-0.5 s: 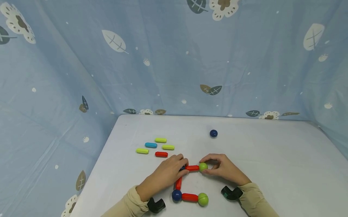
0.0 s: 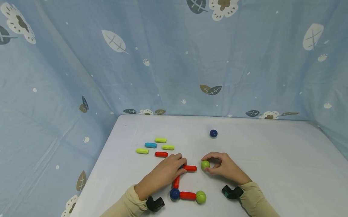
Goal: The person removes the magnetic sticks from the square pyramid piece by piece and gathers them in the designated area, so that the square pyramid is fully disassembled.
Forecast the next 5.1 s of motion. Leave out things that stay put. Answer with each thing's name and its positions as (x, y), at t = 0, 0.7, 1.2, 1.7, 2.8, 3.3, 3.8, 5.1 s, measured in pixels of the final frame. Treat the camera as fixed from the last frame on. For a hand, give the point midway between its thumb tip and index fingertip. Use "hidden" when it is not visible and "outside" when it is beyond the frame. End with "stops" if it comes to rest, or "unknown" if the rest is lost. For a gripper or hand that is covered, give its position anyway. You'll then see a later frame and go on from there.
green magnetic ball: (206, 165) (219, 145) (221, 139) stops
red magnetic stick: (190, 168) (190, 168) (190, 169) (190, 169) (182, 158) (179, 165) (175, 161) hidden
dark blue magnetic ball: (181, 167) (180, 167) (180, 168) (180, 168) (190, 166) stops
red magnetic stick: (177, 182) (176, 183) (176, 183) (176, 183) (185, 177) stops
dark blue magnetic ball: (175, 194) (175, 194) (175, 194) (175, 194) (178, 190) stops
green magnetic ball: (201, 197) (201, 197) (201, 197) (201, 197) (201, 205) stops
left hand: (185, 172) (184, 172) (185, 172) (185, 172) (186, 164) (183, 170) (179, 165) (187, 167)
right hand: (203, 167) (218, 145) (221, 139) (221, 139) (188, 167) stops

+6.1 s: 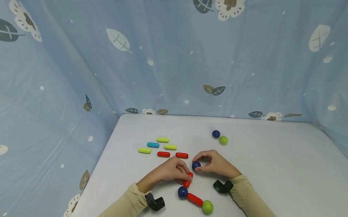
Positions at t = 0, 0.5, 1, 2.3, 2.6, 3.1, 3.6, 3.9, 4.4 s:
dark blue magnetic ball: (196, 166) (224, 143) (233, 142) stops
red magnetic stick: (188, 180) (188, 180) hidden (191, 169) (191, 166) (188, 166) (179, 164) (166, 163) (162, 162)
dark blue magnetic ball: (183, 193) (184, 192) hidden hidden (200, 171) (198, 168) (201, 167) stops
red magnetic stick: (195, 200) (196, 198) hidden (195, 186) (199, 183) (198, 181) (201, 179) stops
green magnetic ball: (208, 207) (209, 205) hidden (203, 199) (199, 198) (197, 196) (201, 194) stops
right hand: (194, 167) (224, 143) (233, 141) (237, 135) (214, 147) (196, 170) (198, 168) stops

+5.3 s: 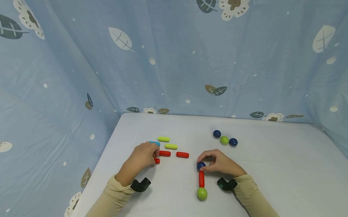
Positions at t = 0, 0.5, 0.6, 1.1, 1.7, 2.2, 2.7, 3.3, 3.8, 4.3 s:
dark blue magnetic ball: (201, 166) (197, 164) (196, 164) (195, 167) (196, 166) (214, 151) (218, 148) (222, 146) stops
red magnetic stick: (202, 179) (192, 174) (191, 174) (188, 174) (188, 174) (188, 177) (187, 177) (189, 173) (186, 163) (185, 164)
green magnetic ball: (202, 193) (183, 185) (182, 186) (178, 185) (178, 184) (176, 187) (176, 187) (178, 184) (189, 172) (190, 173)
left hand: (154, 163) (188, 177) (189, 179) (187, 180) (188, 180) (186, 183) (186, 183) (188, 178) (187, 168) (186, 168)
right hand: (199, 168) (193, 166) (193, 167) (193, 169) (194, 169) (213, 154) (218, 150) (213, 149) (194, 172) (190, 175)

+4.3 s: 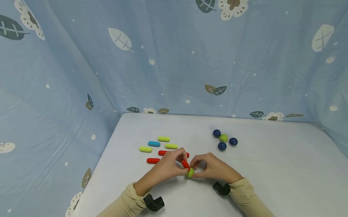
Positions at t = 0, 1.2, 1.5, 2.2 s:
red magnetic stick: (185, 164) (177, 164) (176, 162) hidden
green magnetic ball: (190, 172) (202, 164) (202, 164) (224, 139)
left hand: (186, 168) (178, 167) (176, 165) (184, 178)
right hand: (190, 175) (198, 167) (198, 167) (223, 141)

